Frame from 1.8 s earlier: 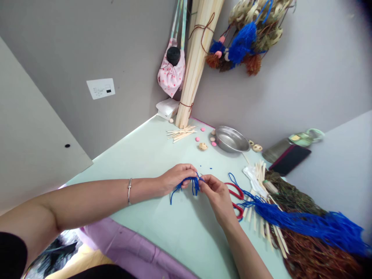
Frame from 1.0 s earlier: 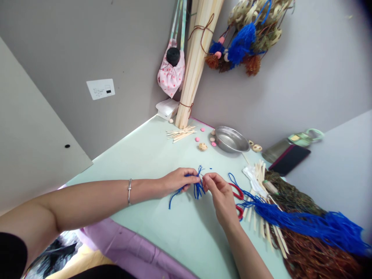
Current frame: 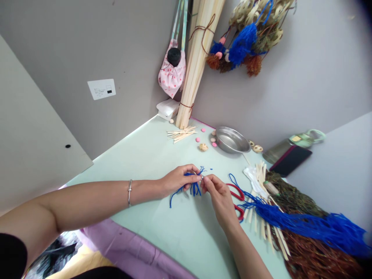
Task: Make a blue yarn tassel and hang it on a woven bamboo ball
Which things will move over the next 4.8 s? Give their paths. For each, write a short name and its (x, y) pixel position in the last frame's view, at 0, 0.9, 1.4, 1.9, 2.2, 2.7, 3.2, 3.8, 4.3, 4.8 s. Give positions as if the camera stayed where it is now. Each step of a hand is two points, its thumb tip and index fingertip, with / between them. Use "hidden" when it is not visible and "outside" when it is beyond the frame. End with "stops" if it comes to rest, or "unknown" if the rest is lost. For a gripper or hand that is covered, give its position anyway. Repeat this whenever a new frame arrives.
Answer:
right hand: (204, 177)/(203, 188) (199, 181)/(202, 182) (201, 180)/(201, 183) (200, 180)/(201, 183) (198, 182)/(200, 184) (202, 178)/(202, 183) (199, 182)/(200, 184) stops

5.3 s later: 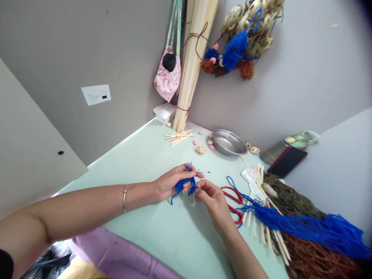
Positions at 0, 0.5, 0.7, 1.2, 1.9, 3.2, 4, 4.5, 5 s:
left hand: (198, 173)/(195, 173) (200, 185)/(197, 185) (199, 177)/(195, 180) (199, 180)/(196, 182) (196, 182)/(195, 183) (198, 180)/(195, 181) (196, 182)/(195, 182) (197, 176)/(196, 179) (197, 185)/(196, 182)
right hand: (194, 188)/(197, 191) (208, 178)/(205, 187) (194, 186)/(195, 192) (198, 183)/(201, 183) (199, 182)/(199, 188) (198, 184)/(197, 185) (196, 183)/(196, 187) (195, 187)/(196, 190) (198, 183)/(197, 185)

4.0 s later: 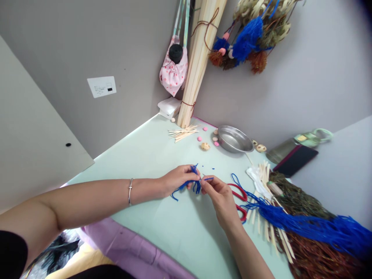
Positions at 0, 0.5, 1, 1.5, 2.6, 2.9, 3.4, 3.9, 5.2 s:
left hand: (201, 178)/(200, 178) (203, 172)/(201, 175) (202, 180)/(201, 177) (200, 177)/(199, 177) (205, 172)/(201, 173) (207, 185)/(202, 182) (202, 173)/(199, 174) (203, 174)/(199, 178) (203, 181)/(201, 179)

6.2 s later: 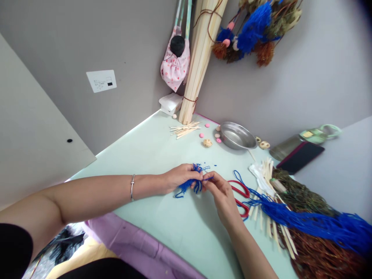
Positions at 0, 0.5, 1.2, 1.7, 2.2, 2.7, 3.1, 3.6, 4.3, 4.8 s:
right hand: (203, 180)/(203, 181) (203, 181)/(204, 182) (211, 173)/(207, 180) (205, 175)/(205, 179) (205, 176)/(206, 179) (203, 177)/(204, 178) (204, 177)/(205, 180) (205, 175)/(205, 178) (204, 176)/(204, 178) (201, 178)/(202, 180)

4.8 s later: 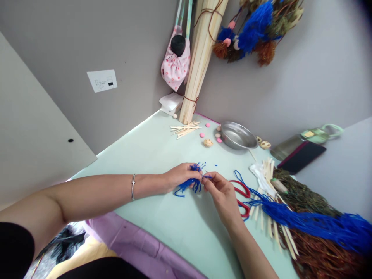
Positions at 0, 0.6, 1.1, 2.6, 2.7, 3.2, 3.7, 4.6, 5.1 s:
left hand: (202, 177)/(202, 177) (209, 181)/(205, 181) (204, 172)/(201, 176) (205, 176)/(204, 175) (206, 175)/(203, 174) (206, 178)/(204, 177) (205, 176)/(203, 175) stops
right hand: (202, 178)/(203, 180) (208, 174)/(207, 178) (202, 178)/(203, 183) (207, 174)/(207, 176) (205, 175)/(206, 175) (211, 172)/(206, 184) (205, 175)/(205, 179) (203, 177)/(202, 179) (203, 177)/(203, 179)

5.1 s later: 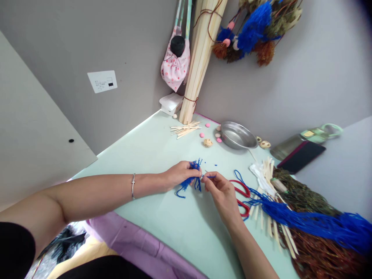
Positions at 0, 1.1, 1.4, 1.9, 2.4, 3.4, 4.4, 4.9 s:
thin metal needle: (206, 171) hidden hidden hidden hidden hidden (209, 180) hidden
right hand: (203, 177)/(203, 179) (203, 177)/(205, 183) (204, 176)/(206, 181) (203, 178)/(206, 182) (201, 179)/(204, 184) (203, 178)/(205, 183) (215, 171)/(211, 175) (205, 175)/(207, 180)

